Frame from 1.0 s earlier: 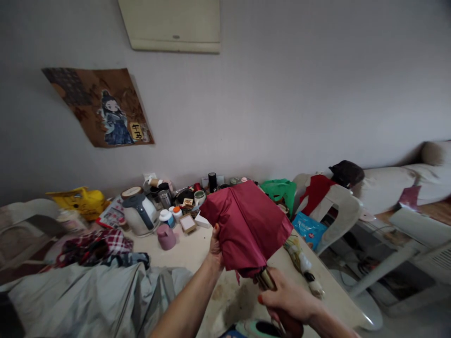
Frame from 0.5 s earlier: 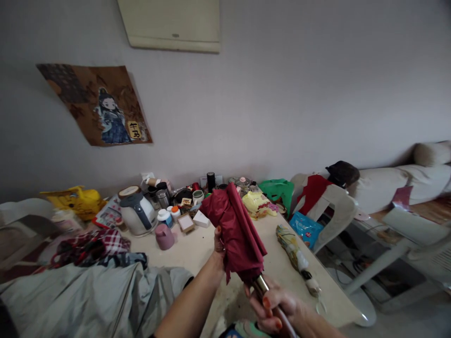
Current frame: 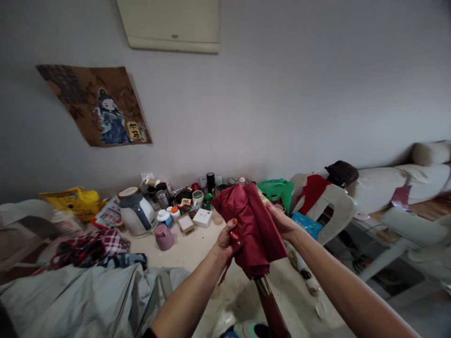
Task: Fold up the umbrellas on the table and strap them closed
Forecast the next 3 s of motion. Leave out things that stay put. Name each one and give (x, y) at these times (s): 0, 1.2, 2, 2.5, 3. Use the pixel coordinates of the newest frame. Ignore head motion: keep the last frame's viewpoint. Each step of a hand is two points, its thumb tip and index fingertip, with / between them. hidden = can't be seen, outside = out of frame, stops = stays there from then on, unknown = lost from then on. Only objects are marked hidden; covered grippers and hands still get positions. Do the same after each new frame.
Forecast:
dark red folding umbrella: (252, 242) (280, 246) (278, 244) (274, 251) (263, 241)
left hand: (240, 220)/(245, 221) (282, 241)/(290, 237) (272, 250)/(287, 242) (271, 255)/(287, 256) (268, 245)/(274, 244)
right hand: (264, 205)/(252, 203) (260, 200)/(258, 195) (270, 190)/(269, 185) (263, 194)/(262, 192) (273, 262)/(264, 259)

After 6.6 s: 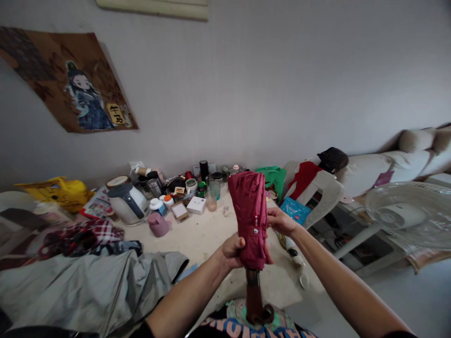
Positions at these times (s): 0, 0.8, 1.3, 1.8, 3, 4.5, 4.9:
dark red folding umbrella: (252, 230) (249, 230) (246, 226) (247, 222) (251, 220) (264, 235) (273, 239)
left hand: (243, 244)/(266, 238) (252, 253)/(262, 239) (258, 241)/(256, 233) (265, 241)/(261, 229) (268, 244)/(255, 226) (252, 252)/(250, 246) (223, 270)/(222, 266)
right hand: (263, 218)/(265, 222) (262, 215)/(267, 223) (271, 224)/(277, 235) (260, 230)/(263, 235) (270, 229)/(273, 241) (274, 259)/(274, 237) (283, 260)/(289, 249)

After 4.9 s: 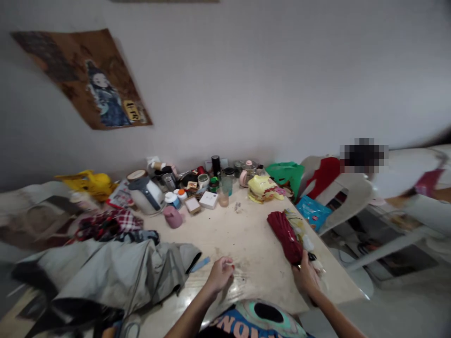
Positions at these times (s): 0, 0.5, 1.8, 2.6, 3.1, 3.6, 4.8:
grey umbrella with black lining: (113, 277) (75, 299) (40, 332) (279, 214) outside outside hidden
left hand: (234, 266)/(233, 263) (135, 312)/(129, 308) (95, 240)/(92, 235) (300, 329)/(307, 307) outside/(369, 321) (434, 293)/(395, 305) outside

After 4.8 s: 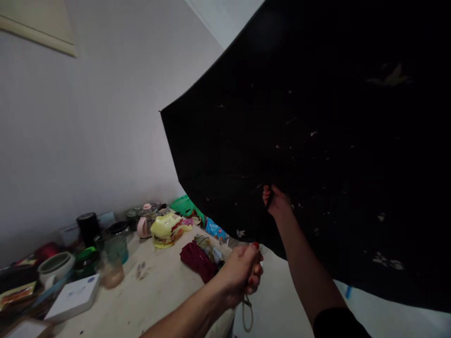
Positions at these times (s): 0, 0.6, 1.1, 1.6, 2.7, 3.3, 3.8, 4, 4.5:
grey umbrella with black lining: (303, 160) (227, 195) (209, 202) (177, 204) (158, 227) (143, 232) (151, 231) (142, 234) (159, 234)
left hand: (261, 237)/(259, 256) (232, 215)/(230, 232) (207, 225)/(209, 238) (193, 248)/(194, 254) unknown
right hand: (268, 184)/(269, 185) (223, 212)/(222, 217) (205, 226)/(203, 229) (197, 231)/(187, 244) (162, 274)/(138, 307) (202, 192)/(212, 178) (197, 211)/(194, 192) (193, 226)/(179, 223) (180, 260)/(157, 256)

